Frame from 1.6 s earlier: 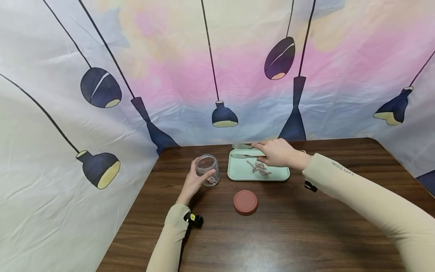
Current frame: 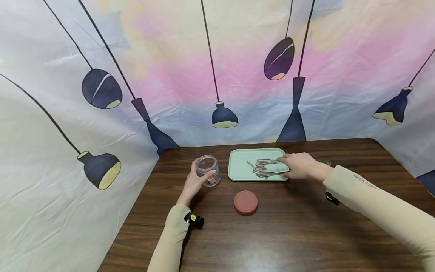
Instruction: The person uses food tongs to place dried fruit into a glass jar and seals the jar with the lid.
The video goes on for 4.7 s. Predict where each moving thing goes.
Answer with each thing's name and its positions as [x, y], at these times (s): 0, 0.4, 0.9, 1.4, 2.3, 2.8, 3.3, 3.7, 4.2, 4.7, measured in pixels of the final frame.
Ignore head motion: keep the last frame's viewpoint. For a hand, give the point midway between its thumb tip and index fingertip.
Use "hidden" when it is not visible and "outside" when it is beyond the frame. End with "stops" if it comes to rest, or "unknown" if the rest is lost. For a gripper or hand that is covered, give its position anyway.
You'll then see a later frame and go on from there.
metal food tongs: [279, 166] [280, 168] [281, 168] [281, 167] [280, 155] [281, 137] [283, 127] [273, 131] [249, 136] [233, 144]
pink dried fruit strip: hidden hidden hidden hidden [258, 156] [256, 132] [257, 116] [246, 119] [223, 125] [207, 136]
right hand: [275, 168] [277, 170] [279, 169] [279, 169] [276, 157] [276, 138] [277, 129] [267, 133] [243, 138] [227, 147]

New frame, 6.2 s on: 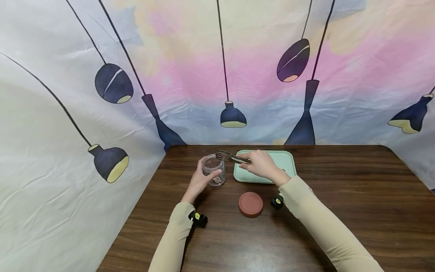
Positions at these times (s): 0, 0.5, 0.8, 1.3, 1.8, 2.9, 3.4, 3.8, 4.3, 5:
metal food tongs: [238, 159] [239, 159] [241, 160] [254, 156] [273, 154] [295, 172] [296, 176] stops
right hand: [233, 161] [233, 162] [235, 162] [247, 159] [267, 156] [291, 174] [291, 179] stops

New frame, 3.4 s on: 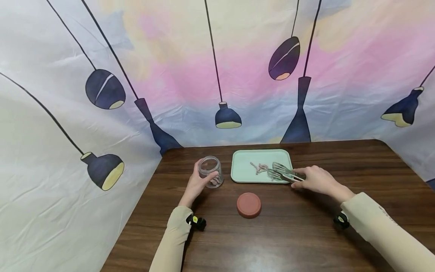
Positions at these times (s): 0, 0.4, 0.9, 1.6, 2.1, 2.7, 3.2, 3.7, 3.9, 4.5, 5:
metal food tongs: [292, 175] [291, 174] [291, 175] [290, 175] [291, 175] [295, 168] [288, 148] [254, 144] [243, 149] [227, 159] [222, 164]
pink dried fruit strip: [273, 178] [273, 178] [273, 178] [272, 177] [272, 176] [275, 172] [265, 144] [232, 140] [221, 147] [208, 162] [206, 167]
right hand: [287, 178] [287, 178] [287, 177] [287, 178] [287, 177] [292, 171] [282, 151] [249, 146] [239, 151] [221, 161] [217, 166]

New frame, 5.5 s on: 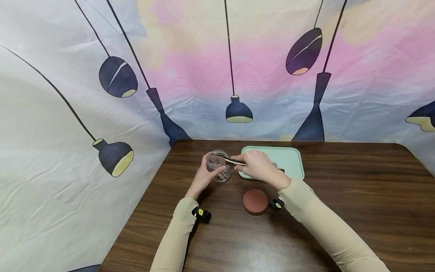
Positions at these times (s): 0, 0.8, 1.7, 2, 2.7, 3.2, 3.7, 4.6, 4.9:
metal food tongs: [231, 160] [235, 162] [236, 163] [236, 161] [253, 151] [273, 145] [290, 153] [296, 164] [296, 166]
right hand: [227, 164] [229, 166] [230, 166] [231, 165] [247, 153] [268, 147] [285, 156] [291, 167] [292, 168]

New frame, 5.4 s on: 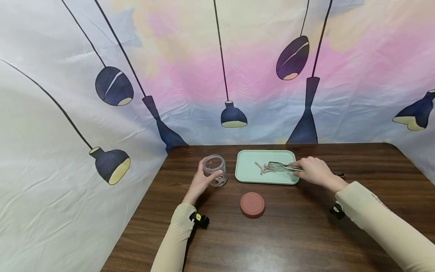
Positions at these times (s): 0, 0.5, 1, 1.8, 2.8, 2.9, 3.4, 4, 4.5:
metal food tongs: [290, 167] [292, 165] [291, 161] [295, 146] [299, 127] [296, 128] [276, 131] [245, 142] [236, 154]
pink dried fruit strip: [266, 165] [267, 162] [267, 159] [269, 140] [270, 114] [267, 116] [246, 121] [216, 134] [209, 152]
right hand: [285, 170] [287, 168] [288, 164] [290, 148] [294, 129] [292, 130] [271, 133] [240, 144] [231, 157]

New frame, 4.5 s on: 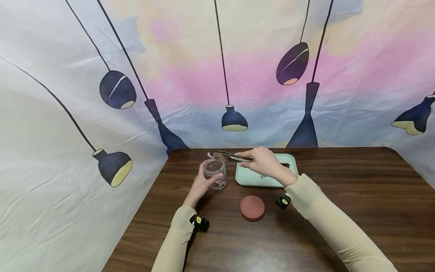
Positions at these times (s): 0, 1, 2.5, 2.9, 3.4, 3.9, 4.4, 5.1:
metal food tongs: [237, 157] [231, 162] [227, 159] [237, 151] [261, 145] [278, 150] [285, 159] [277, 165]
right hand: [232, 160] [227, 165] [222, 162] [231, 154] [254, 147] [273, 151] [280, 160] [270, 167]

